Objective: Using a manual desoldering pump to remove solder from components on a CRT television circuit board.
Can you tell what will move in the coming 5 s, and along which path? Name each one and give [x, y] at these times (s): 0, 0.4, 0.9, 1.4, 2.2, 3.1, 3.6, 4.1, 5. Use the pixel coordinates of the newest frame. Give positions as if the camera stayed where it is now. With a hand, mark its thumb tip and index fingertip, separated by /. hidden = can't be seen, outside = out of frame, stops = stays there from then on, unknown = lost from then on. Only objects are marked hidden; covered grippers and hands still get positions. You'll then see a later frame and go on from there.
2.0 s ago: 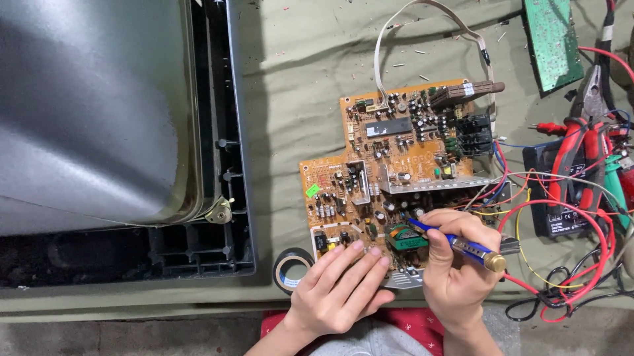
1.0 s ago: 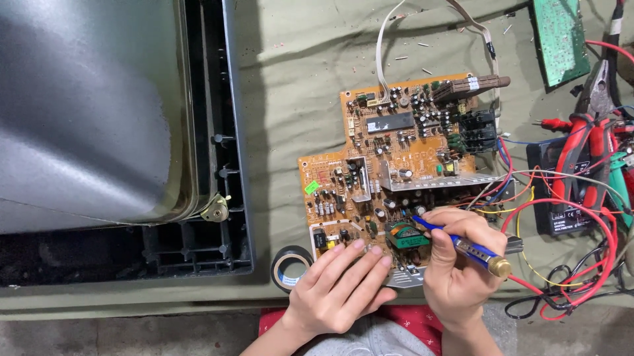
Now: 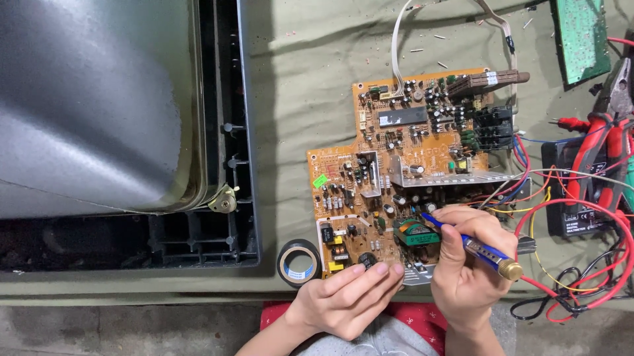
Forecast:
blue pen-shaped tool with gold cap: [471, 243] [471, 244] [473, 245] [477, 244] [485, 248] [481, 240] [472, 238] [472, 237] [483, 237]
right hand: [451, 227]/[455, 232] [453, 226]/[459, 232] [455, 225]/[461, 231] [459, 225]/[454, 233] [468, 230]/[475, 237] [464, 225]/[466, 233] [451, 218]/[444, 232] [454, 220]/[452, 230] [465, 224]/[476, 226]

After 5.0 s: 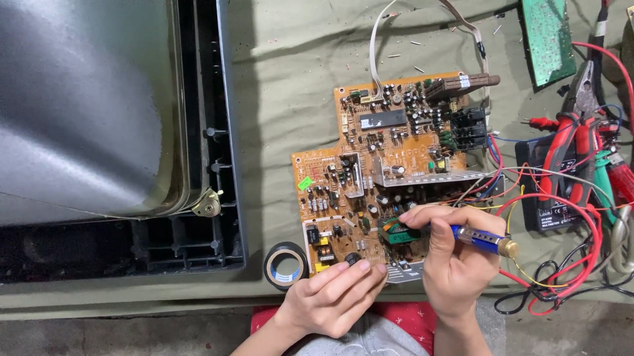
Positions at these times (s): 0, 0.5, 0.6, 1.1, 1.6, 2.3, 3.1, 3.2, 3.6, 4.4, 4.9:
blue pen-shaped tool with gold cap: [459, 232] [457, 233] [457, 233] [456, 230] [451, 233] [424, 243] [424, 303] [420, 312] [385, 306] [370, 278] [407, 325]
left hand: [377, 290]/[386, 275] [380, 287]/[385, 276] [380, 285]/[385, 276] [377, 290]/[386, 275] [373, 289]/[383, 274] [368, 293]/[380, 278] [361, 304]/[376, 285] [359, 307]/[377, 285] [343, 339]/[354, 321] [325, 321]/[323, 314] [341, 309]/[338, 302]
right hand: [442, 221]/[452, 222] [439, 220]/[445, 223] [442, 222]/[451, 223] [439, 218]/[450, 220] [434, 223]/[450, 223] [404, 236]/[413, 232] [406, 309]/[409, 269] [394, 301]/[410, 284] [368, 303]/[374, 289] [353, 284]/[359, 263] outside/[393, 332]

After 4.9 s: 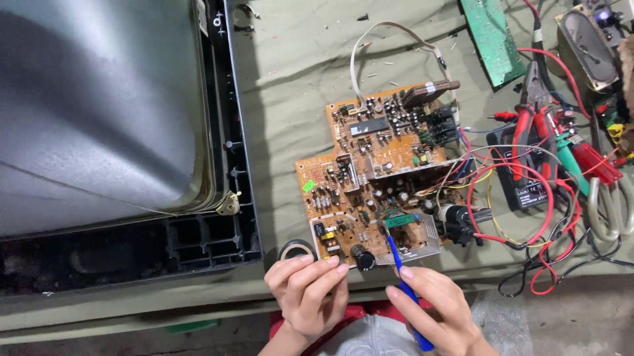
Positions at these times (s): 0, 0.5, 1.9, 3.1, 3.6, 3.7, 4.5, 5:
blue pen-shaped tool with gold cap: [404, 284] [421, 263] [416, 214] [414, 216] [415, 218] [415, 218] [394, 224] [389, 212]
left hand: [346, 275]/[343, 268] [397, 252]/[394, 236] [405, 249]/[402, 243] [405, 246]/[401, 242] [405, 248]/[401, 244] [404, 249]/[401, 243] [339, 257]/[341, 231] [343, 241]/[343, 218]
right hand: [407, 316]/[392, 291] [415, 285]/[413, 258] [401, 210]/[405, 203] [402, 214]/[404, 206] [403, 215]/[405, 207] [402, 215]/[405, 207] [381, 223]/[383, 212] [382, 211]/[379, 203]

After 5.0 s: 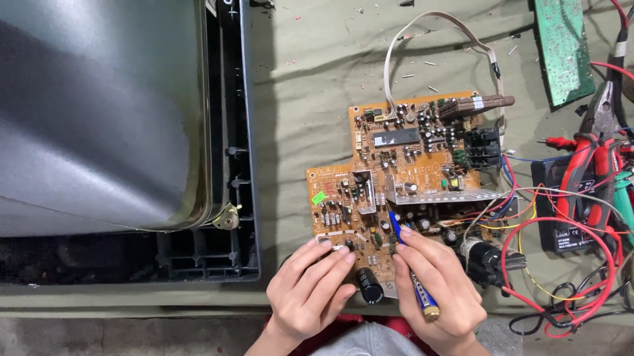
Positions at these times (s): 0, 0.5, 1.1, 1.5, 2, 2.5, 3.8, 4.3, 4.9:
blue pen-shaped tool with gold cap: [408, 261] [407, 261] [405, 261] [407, 264] [413, 268] stops
right hand: [400, 257]/[397, 248] [395, 255]/[394, 247] [392, 257]/[392, 249] [394, 257]/[393, 249] [399, 261]/[400, 252] [399, 261]/[399, 254] [398, 269]/[396, 259] stops

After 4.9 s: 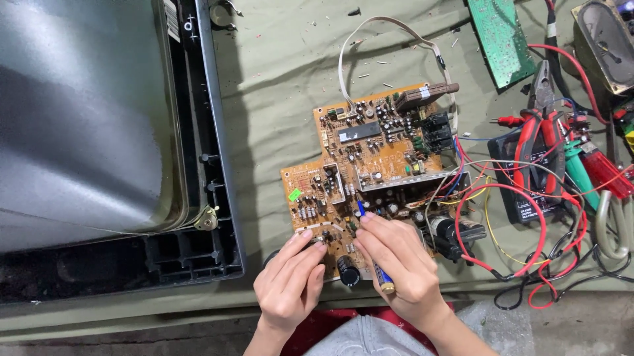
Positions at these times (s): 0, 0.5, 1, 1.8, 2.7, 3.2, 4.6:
blue pen-shaped tool with gold cap: [373, 244] [375, 257] [377, 251] [379, 249] [379, 249] [384, 253] [373, 256]
right hand: [357, 246]/[357, 234] [360, 256]/[360, 247] [362, 255]/[361, 242] [364, 254]/[364, 242] [369, 263]/[363, 243] [367, 256]/[369, 246] [371, 271]/[358, 249]

